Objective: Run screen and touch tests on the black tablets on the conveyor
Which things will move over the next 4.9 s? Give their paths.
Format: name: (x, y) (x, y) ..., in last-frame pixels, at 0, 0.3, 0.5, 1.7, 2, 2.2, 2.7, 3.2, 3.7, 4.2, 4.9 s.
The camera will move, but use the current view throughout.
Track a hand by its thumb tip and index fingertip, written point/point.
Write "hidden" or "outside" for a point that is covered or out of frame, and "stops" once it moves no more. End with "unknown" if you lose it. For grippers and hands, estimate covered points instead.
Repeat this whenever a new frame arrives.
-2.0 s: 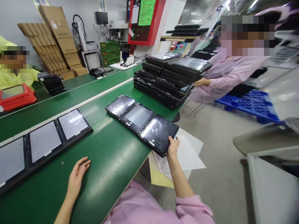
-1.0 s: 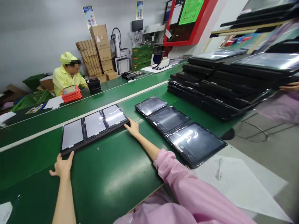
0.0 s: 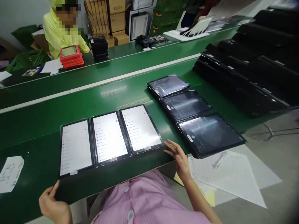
left hand: (58, 184)/(45, 178) (96, 168)/(87, 156) (104, 161)/(97, 151) (105, 158)/(94, 148) (76, 166)/(70, 162) (78, 174)/(68, 164) (104, 151)/(96, 142) (79, 153)/(64, 146) (87, 137)/(81, 120) (85, 141)/(84, 126) (78, 134)/(79, 127)
right hand: (176, 154)/(167, 141) (134, 157)/(131, 144) (141, 152)/(140, 144) (151, 145)/(153, 129) (153, 140)/(158, 125) (142, 140)/(143, 127) (138, 137)/(141, 123) (151, 138)/(158, 123) (109, 127)/(106, 114) (121, 122)/(117, 113) (125, 121)/(124, 114)

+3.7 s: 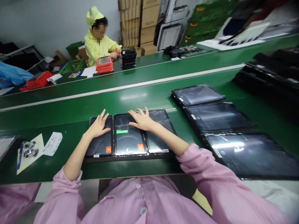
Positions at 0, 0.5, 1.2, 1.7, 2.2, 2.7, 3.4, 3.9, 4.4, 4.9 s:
left hand: (110, 129)/(108, 114) (108, 131)/(109, 119) (104, 125)/(104, 120) (97, 121)/(97, 120) (120, 112)/(116, 111) (122, 108)/(117, 115) (140, 110)/(134, 113) (133, 115)/(130, 111) (109, 117)/(106, 117) (94, 143)/(101, 145)
right hand: (130, 124)/(129, 113) (141, 122)/(138, 114) (146, 121)/(145, 116) (157, 115)/(156, 108) (164, 107)/(162, 104) (156, 105)/(155, 111) (154, 102)/(157, 109) (157, 111)/(159, 109) (155, 107)/(158, 110) (144, 161)/(143, 144)

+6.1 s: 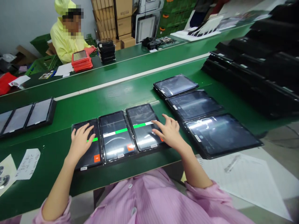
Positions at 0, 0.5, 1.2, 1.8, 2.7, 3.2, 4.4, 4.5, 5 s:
left hand: (93, 133)/(94, 126) (97, 127)/(96, 120) (97, 124)/(94, 120) (96, 122)/(95, 118) (119, 126)/(125, 118) (104, 127)/(102, 114) (70, 160)/(72, 158) (70, 160)/(72, 158) (65, 167)/(72, 162)
right hand: (154, 127)/(153, 120) (155, 114)/(155, 115) (156, 114)/(153, 111) stops

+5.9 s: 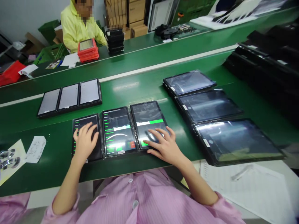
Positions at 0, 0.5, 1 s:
left hand: (97, 132)/(98, 126) (99, 116)/(98, 114) (123, 114)/(125, 108)
right hand: (147, 152)/(144, 144) (161, 105)/(158, 103) (160, 107)/(157, 106)

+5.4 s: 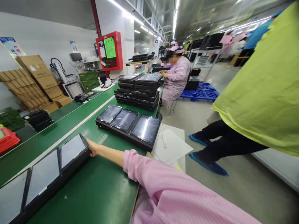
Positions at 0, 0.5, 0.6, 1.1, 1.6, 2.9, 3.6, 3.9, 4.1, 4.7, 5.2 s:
black tray of three tablets: (44, 176) (61, 194) (65, 198) (86, 221) stops

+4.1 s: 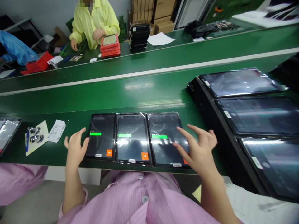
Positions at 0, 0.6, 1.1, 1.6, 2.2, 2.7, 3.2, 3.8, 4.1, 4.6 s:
left hand: (89, 137)/(87, 128) (112, 129)/(115, 116) (115, 128)/(115, 113) (106, 126)/(106, 118) (105, 124)/(103, 123) (113, 116)/(114, 111) (118, 112)/(116, 108) (143, 111)/(137, 115) (145, 107)/(138, 114) (141, 114)/(142, 110)
right hand: (175, 140)/(175, 127) (133, 132)/(132, 119) (132, 132)/(130, 117) (164, 125)/(164, 114) (150, 123)/(151, 112) (186, 115)/(182, 106) (199, 100)/(176, 99) (179, 105)/(170, 113) (176, 106)/(172, 115) (169, 109)/(168, 110)

